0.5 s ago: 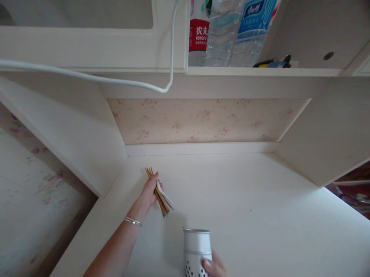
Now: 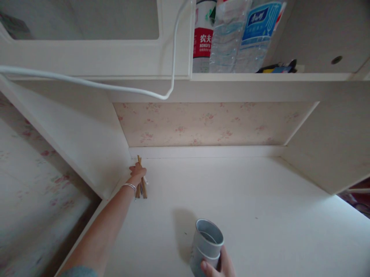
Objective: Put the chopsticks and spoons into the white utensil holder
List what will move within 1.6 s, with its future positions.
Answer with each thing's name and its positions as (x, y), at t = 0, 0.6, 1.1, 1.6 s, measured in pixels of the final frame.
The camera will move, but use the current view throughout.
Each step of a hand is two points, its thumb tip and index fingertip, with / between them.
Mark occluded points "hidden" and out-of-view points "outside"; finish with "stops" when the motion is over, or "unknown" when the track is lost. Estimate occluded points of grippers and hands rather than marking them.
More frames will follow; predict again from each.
left hand: (146, 166)/(142, 165) (149, 174)/(142, 171) (141, 178)/(139, 177) (138, 177)/(139, 173)

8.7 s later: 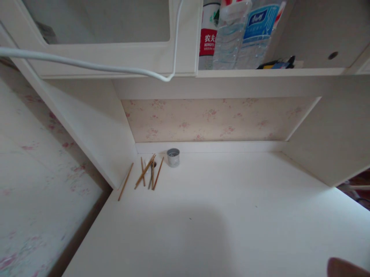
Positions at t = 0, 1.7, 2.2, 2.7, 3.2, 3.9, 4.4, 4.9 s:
white utensil holder: (173, 158) (173, 158) (173, 158) (173, 158) (173, 158) (173, 158) (173, 158) (182, 158)
white ceramic spoon: hidden hidden hidden (145, 166) (162, 161) (155, 184) (166, 193) (166, 193)
pair of metal spoons: (153, 171) (153, 171) (147, 164) (154, 177) (174, 195) (178, 191) stops
wooden chopstick: (158, 173) (158, 173) (154, 165) (161, 177) (184, 197) (196, 212) stops

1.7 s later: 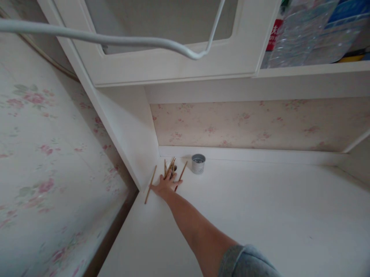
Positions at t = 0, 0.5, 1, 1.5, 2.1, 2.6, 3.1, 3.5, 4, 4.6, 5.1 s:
white utensil holder: (198, 163) (198, 163) (198, 163) (198, 163) (198, 163) (198, 163) (208, 166) (241, 198) (244, 205) stops
white ceramic spoon: hidden hidden (171, 171) (189, 168) (184, 193) (204, 209) stops
pair of metal spoons: (175, 169) (171, 168) (182, 184) (209, 211) (220, 208) stops
wooden chopstick: (182, 175) (178, 170) (188, 186) (222, 216) (251, 243) (251, 243) (251, 243) (251, 243) (251, 243) (237, 234) (263, 227)
right hand: (151, 185)/(162, 175) (151, 183)/(164, 173) (176, 212)/(177, 197) (209, 259)/(201, 235) (244, 260)/(238, 245) (242, 257)/(236, 244) (247, 254)/(239, 247) (244, 260)/(236, 255) (243, 264)/(234, 255) (224, 230)/(221, 228) (241, 220)/(239, 228)

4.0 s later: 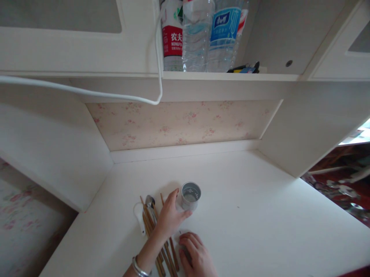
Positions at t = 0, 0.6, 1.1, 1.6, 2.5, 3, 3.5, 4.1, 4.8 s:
white utensil holder: (189, 197) (190, 197) (190, 197) (190, 197) (190, 197) (191, 196) (185, 203) stops
wooden chopstick: (171, 240) (165, 231) (161, 222) (202, 164) (189, 177) (189, 179) (184, 186) (186, 186) (187, 185)
wooden chopstick: hidden hidden hidden hidden hidden hidden (161, 215) (169, 170) (183, 179)
left hand: (188, 211)/(180, 192) (160, 234)/(162, 223) (158, 234)/(162, 223) (161, 233)/(162, 224) (160, 232)/(162, 225) (161, 231)/(159, 227) (161, 226)/(161, 231) (170, 173)/(170, 172) (182, 186)/(183, 186)
right hand: (185, 252)/(177, 248) (172, 226)/(171, 224) (178, 213)/(177, 221) (203, 168)/(204, 165) (190, 179)/(187, 181) (187, 204)/(197, 180) (180, 212)/(187, 193) stops

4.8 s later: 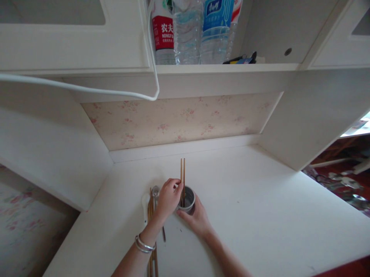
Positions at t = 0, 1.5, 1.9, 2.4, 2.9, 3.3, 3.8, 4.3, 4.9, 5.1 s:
white utensil holder: (186, 201) hidden hidden (192, 206) (198, 204) (188, 208) (188, 209) (189, 210) stops
wooden chopstick: (184, 182) hidden hidden (190, 185) (191, 174) (189, 187) (191, 187) (190, 189) (192, 188) (193, 188)
wooden chopstick: (182, 176) hidden hidden (188, 187) (189, 175) (187, 188) (187, 188) (187, 190) hidden hidden
wooden chopstick: hidden hidden hidden (147, 243) (158, 191) (202, 174) (189, 188) hidden hidden hidden
right hand: (180, 211)/(186, 190) (162, 222)/(160, 222) unknown

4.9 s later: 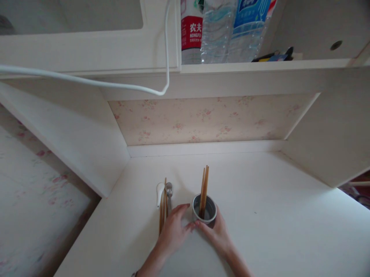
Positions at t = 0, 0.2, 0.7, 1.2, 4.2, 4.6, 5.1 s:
wooden chopstick: hidden (161, 222) (163, 220) (161, 224) hidden (200, 191) (201, 181)
wooden chopstick: hidden hidden hidden (164, 209) (162, 209) (162, 212) (212, 180)
left hand: (193, 220)/(192, 205) (165, 213)/(165, 216) (164, 214)/(162, 222) (168, 211)/(168, 221) unknown

